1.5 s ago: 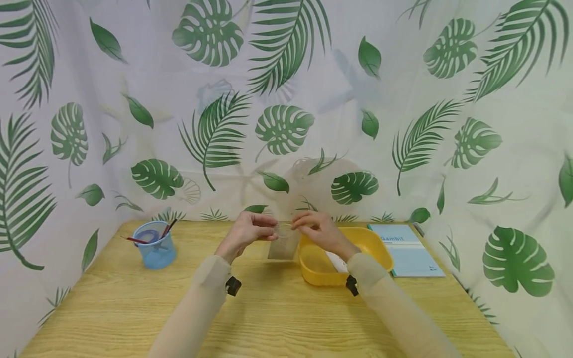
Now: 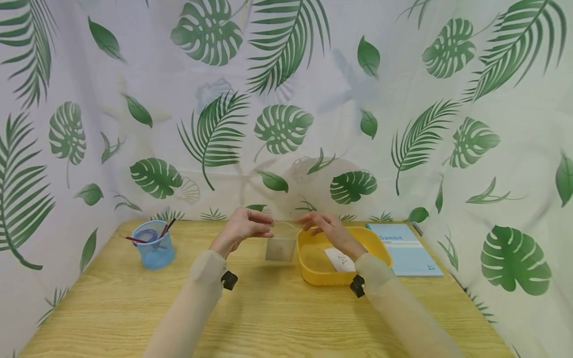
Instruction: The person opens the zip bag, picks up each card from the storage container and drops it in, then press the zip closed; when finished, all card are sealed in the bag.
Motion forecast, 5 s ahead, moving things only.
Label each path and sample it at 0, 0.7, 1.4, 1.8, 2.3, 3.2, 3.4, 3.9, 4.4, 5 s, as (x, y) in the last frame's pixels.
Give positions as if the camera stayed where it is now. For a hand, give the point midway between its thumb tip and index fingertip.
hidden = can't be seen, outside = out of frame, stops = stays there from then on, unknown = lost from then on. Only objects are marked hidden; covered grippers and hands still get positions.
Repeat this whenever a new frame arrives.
white printed card: (341, 260) (341, 260) (340, 259) (338, 258) (339, 257) (332, 250) (330, 244) (323, 229) (316, 213) (300, 204)
right hand: (312, 215) (335, 231) (343, 249) (341, 249) (342, 248) (341, 230) (340, 225) (336, 213) (334, 201) (320, 197)

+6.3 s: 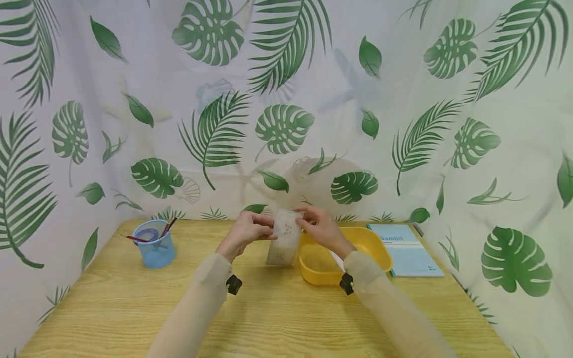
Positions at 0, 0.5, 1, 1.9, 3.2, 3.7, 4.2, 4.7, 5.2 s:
white printed card: (286, 230) (284, 238) (283, 239) (283, 249) (282, 244) (282, 245) (282, 246) stops
white printed card: (337, 260) (337, 260) (337, 260) (337, 260) (345, 259) (344, 257) (336, 254) (328, 243) (320, 220)
right hand: (302, 213) (300, 220) (299, 219) (321, 223) (347, 251) (347, 245) (343, 237) (338, 224) (337, 208)

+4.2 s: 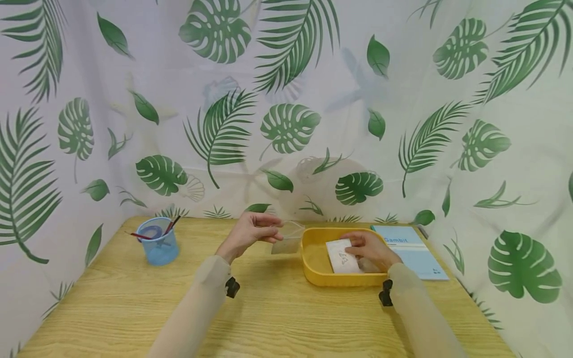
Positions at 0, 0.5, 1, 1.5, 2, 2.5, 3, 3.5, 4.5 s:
white printed card: (343, 257) (334, 245) (328, 222) (317, 209) (307, 204) (297, 209) (293, 217) (290, 228) (286, 242)
right hand: (347, 238) (343, 225) (341, 209) (335, 199) (326, 197) (317, 201) (309, 205) (304, 213) (307, 224)

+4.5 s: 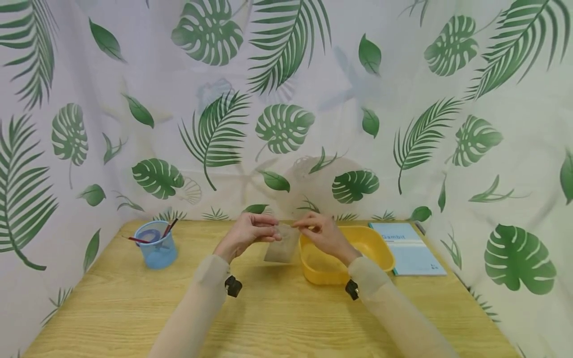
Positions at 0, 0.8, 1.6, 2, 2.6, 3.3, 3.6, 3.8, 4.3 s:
white printed card: (283, 242) (284, 252) stops
white printed card: (348, 258) (348, 258) (348, 258) (348, 258) (350, 258) (351, 256) (354, 256) (350, 255) (332, 244)
right hand: (304, 223) (304, 226) (331, 228) (345, 236) (350, 249) (351, 249) (351, 244) (350, 240) (343, 228)

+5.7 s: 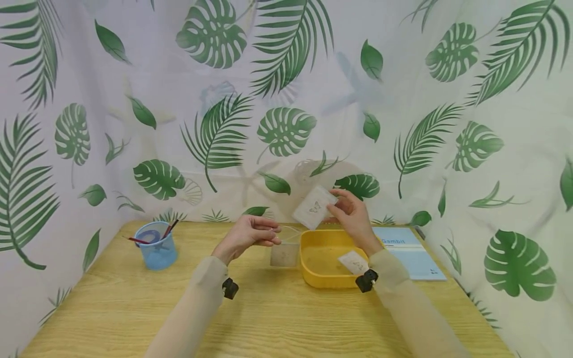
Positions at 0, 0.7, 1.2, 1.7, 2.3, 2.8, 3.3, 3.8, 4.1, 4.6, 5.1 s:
white printed card: (315, 208) (295, 208) (288, 222) (284, 234) (283, 241) (282, 243) (284, 246) (282, 254) stops
right hand: (333, 197) (313, 198) (305, 207) (300, 218) (300, 221) (302, 224) (304, 227) (317, 224) (328, 229) (349, 244) (352, 254)

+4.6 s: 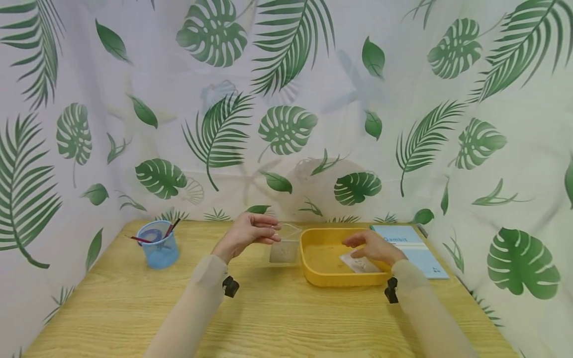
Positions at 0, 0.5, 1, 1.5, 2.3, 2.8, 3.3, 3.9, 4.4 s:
white printed card: (358, 263) (354, 260) (352, 262) (346, 258) (325, 236) (323, 226) (318, 220) (305, 205) (297, 212)
right hand: (351, 242) (353, 252) (353, 254) (350, 239) (337, 218) (337, 210) (334, 202) (325, 193) (316, 198)

